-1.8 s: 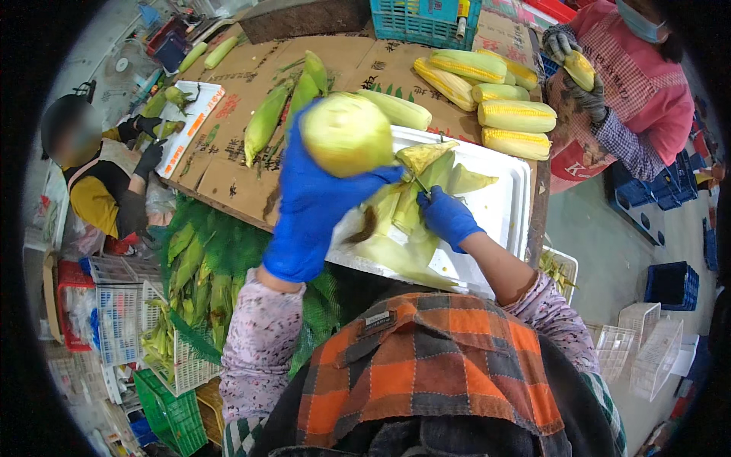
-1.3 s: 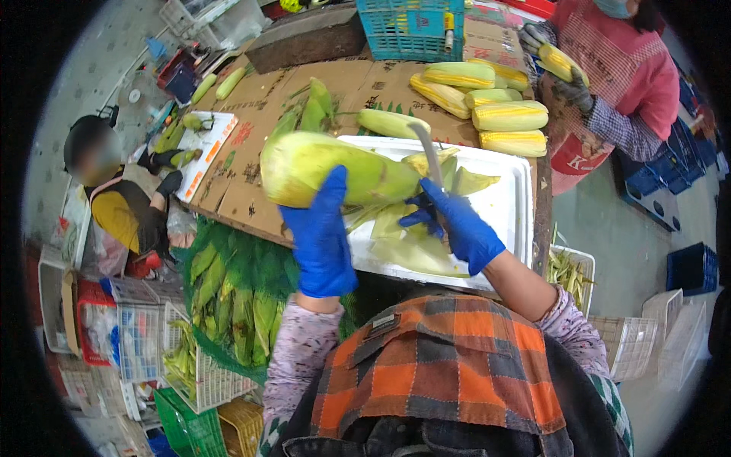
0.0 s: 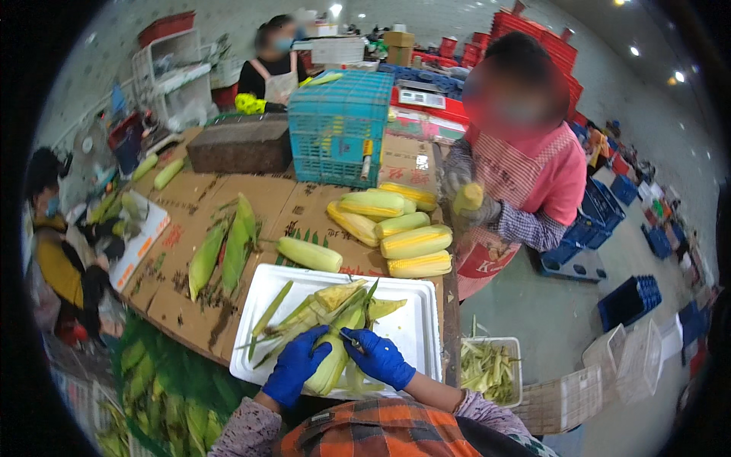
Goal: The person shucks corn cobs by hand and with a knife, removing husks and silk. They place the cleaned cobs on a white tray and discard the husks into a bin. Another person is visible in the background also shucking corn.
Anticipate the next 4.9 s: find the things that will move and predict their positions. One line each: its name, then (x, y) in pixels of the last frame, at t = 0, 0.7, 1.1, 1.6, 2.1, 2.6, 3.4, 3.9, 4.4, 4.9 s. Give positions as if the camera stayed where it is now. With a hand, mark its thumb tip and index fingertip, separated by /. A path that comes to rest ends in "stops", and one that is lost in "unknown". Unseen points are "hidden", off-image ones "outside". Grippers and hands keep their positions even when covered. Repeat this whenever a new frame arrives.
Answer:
ear of corn in pale green husk: (333, 352) (333, 341) (345, 327) (338, 325) (337, 334) (341, 335) (279, 358) (320, 382) (302, 352) (335, 314)
knife with wooden handle: (349, 340) (365, 328) (364, 320) (369, 319) (373, 341) (367, 332) (368, 333) (339, 351) (378, 337) hidden
left hand: (329, 348)/(324, 329) (319, 330)/(308, 305) (350, 346)/(336, 318) (350, 340)/(329, 308) (345, 351)/(329, 330) (347, 351)/(332, 330) (279, 328)/(288, 317) (322, 366)/(326, 350) (290, 315)/(313, 312) (330, 323)/(329, 299)
right hand: (347, 347)/(344, 333) (359, 349)/(365, 345) (361, 347)/(365, 337) (371, 341)/(370, 334) (379, 361)/(378, 353) (372, 347)/(370, 332) (365, 341)/(365, 336) (356, 359)/(355, 348) (390, 349)/(397, 344) (340, 354)/(357, 328)

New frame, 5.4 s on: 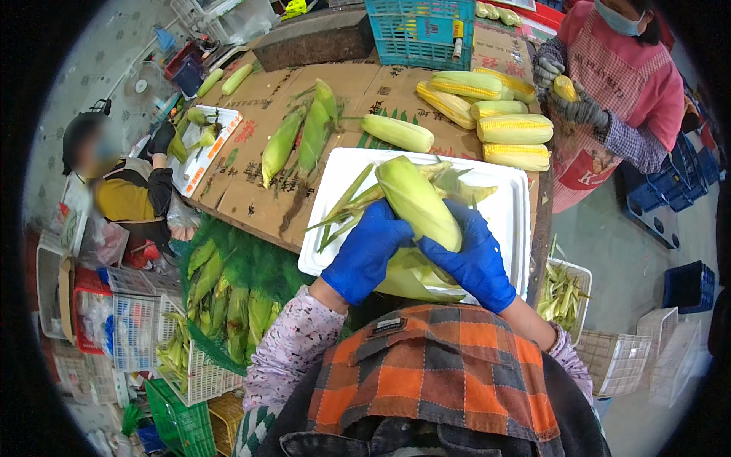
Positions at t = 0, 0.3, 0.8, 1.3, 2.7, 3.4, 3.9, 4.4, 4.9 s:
ear of corn in pale green husk: (419, 203) (424, 207) (446, 231) (477, 212) (477, 238) (448, 246) (451, 247) (449, 243) (464, 245)
left hand: (417, 229)/(423, 197) (420, 230)/(426, 198) (425, 240)/(427, 220) (450, 202)/(445, 169) (428, 199)/(426, 196) (447, 168)/(434, 159) (450, 189)/(434, 180) (456, 202)/(443, 176) (439, 275)/(439, 267)
right hand: (422, 244)/(449, 203) (422, 249)/(449, 205) (433, 243)/(450, 206) (478, 201)/(481, 178) (520, 185)/(470, 184) (474, 174)/(411, 206) (480, 182)/(427, 196) (470, 176)/(415, 200) (493, 194)/(454, 194)

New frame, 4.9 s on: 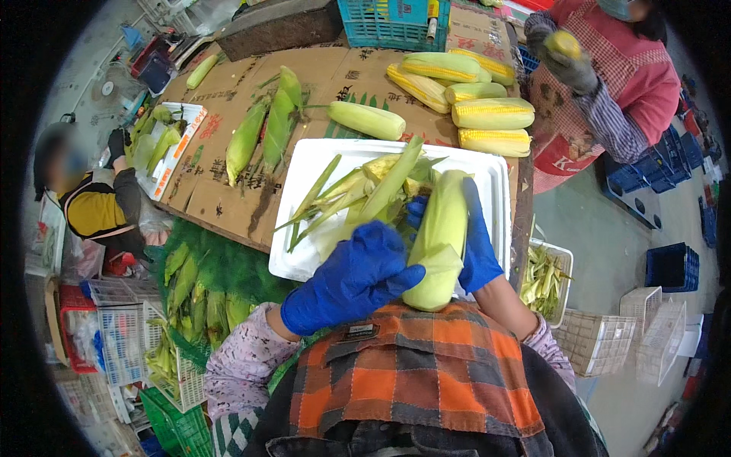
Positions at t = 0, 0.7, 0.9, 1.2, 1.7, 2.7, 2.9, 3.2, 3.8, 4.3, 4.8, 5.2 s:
ear of corn in pale green husk: (440, 240) (469, 222) (457, 236) (451, 236) (453, 228) (486, 193) (479, 198) (472, 197) (458, 208) (467, 213) (460, 224) (454, 224)
left hand: (414, 280)/(413, 270) (404, 224)/(410, 178) (427, 176)/(446, 137) (431, 172)/(437, 149) (435, 232)/(428, 218) (467, 233)/(468, 177) (456, 218)/(446, 189) (447, 212)/(443, 197) (399, 179)/(399, 177) (452, 207)/(429, 194) (425, 211)/(428, 189) (423, 266)/(426, 252)
right hand: (471, 185)/(428, 186) (493, 154)/(445, 164) (473, 178)/(425, 186) (460, 188)/(417, 192) (474, 176)/(434, 174) (523, 149)/(473, 134) (504, 162)/(479, 143) (484, 174)/(482, 150) (464, 190)/(467, 164) (512, 171)/(463, 152) (477, 192)/(460, 172) (479, 169)/(431, 168)

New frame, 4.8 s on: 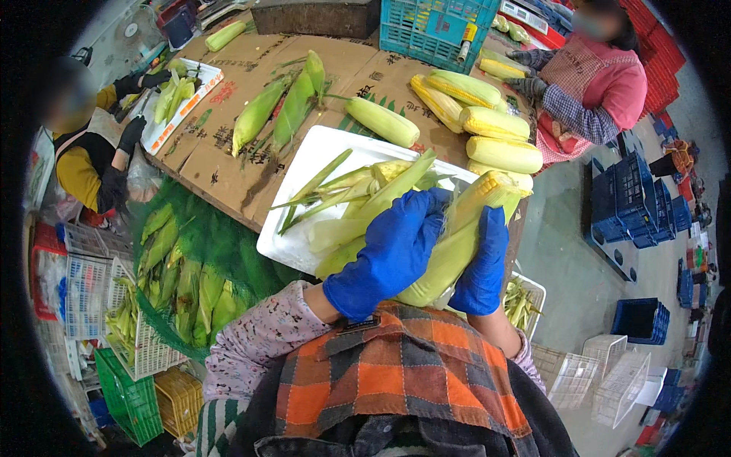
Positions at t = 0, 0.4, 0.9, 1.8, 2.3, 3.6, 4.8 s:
ear of corn in pale green husk: (463, 236) (456, 236) (477, 224) (470, 224) (472, 223) (508, 230) (484, 232)
left hand: (434, 218)/(440, 198) (423, 269)/(428, 257) (398, 267)/(408, 242) (437, 224)/(436, 211) (414, 201)/(419, 198) (469, 239)/(475, 216) (452, 242)/(448, 223)
right hand: (485, 209)/(470, 189) (490, 189)/(444, 180) (530, 178)/(493, 166) (508, 196)/(474, 171) (509, 183)/(470, 160) (565, 204)/(512, 170) (527, 209)/(494, 179)

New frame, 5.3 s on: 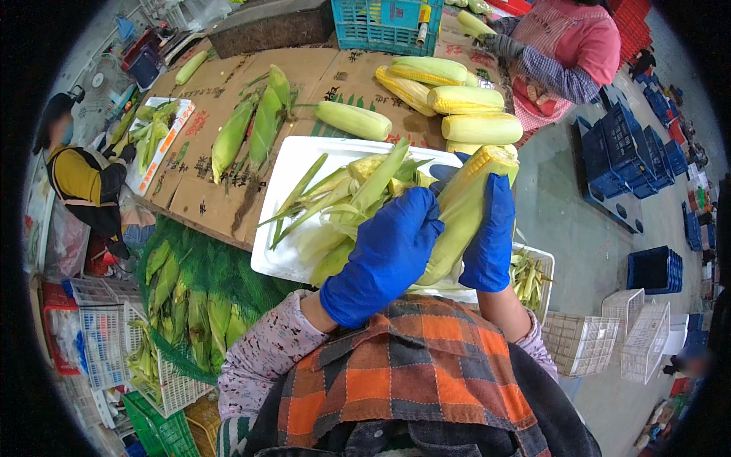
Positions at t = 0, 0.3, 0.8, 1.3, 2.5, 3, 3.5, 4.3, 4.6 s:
ear of corn in pale green husk: (464, 214) (462, 212) (459, 210) (447, 234) (529, 192) (504, 210) (494, 203) (368, 142) (375, 97)
left hand: (433, 228)/(427, 213) (424, 225)/(424, 208) (413, 205)/(416, 187) (424, 233)/(426, 250) (327, 274)/(330, 257) (443, 285)/(418, 287) (398, 233)/(391, 189) (373, 154)/(381, 147) (383, 89)/(386, 99)
right hand: (490, 178)/(471, 158) (482, 177)/(475, 157) (480, 180)/(478, 159) (484, 177)/(433, 173) (601, 163)/(557, 136) (576, 154)/(510, 121) (538, 147)/(488, 131) (430, 216)/(420, 225) (447, 213)/(434, 221)

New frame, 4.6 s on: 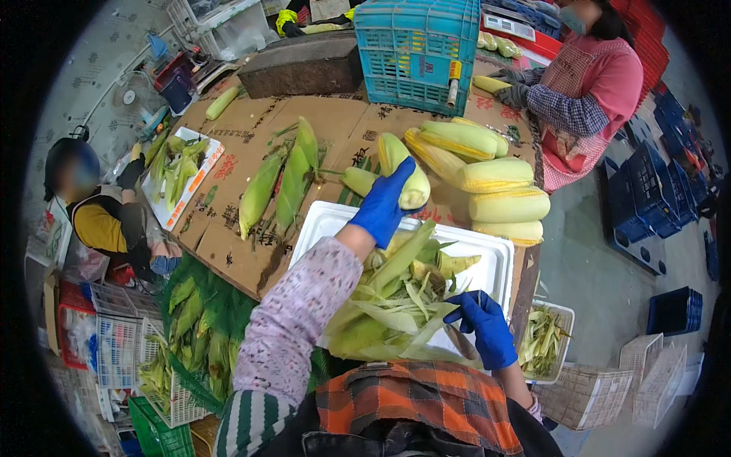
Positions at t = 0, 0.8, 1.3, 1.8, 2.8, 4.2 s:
knife with wooden handle: (455, 329) (464, 329) (455, 326) (454, 316) hidden (481, 309)
bunch of loose corn husks: (394, 295) (394, 295) (385, 299) (389, 300) (395, 296) (379, 285)
left hand: (412, 166)/(415, 172) (344, 293)/(322, 257) (367, 259)/(341, 227) (425, 340)/(429, 292) (382, 316)/(349, 254) (373, 286)/(373, 269)
right hand: (466, 298)/(453, 303) (470, 340)/(472, 324) (460, 341)/(462, 321) (457, 326)/(461, 311) (441, 296)/(436, 239) (386, 279)/(403, 253)

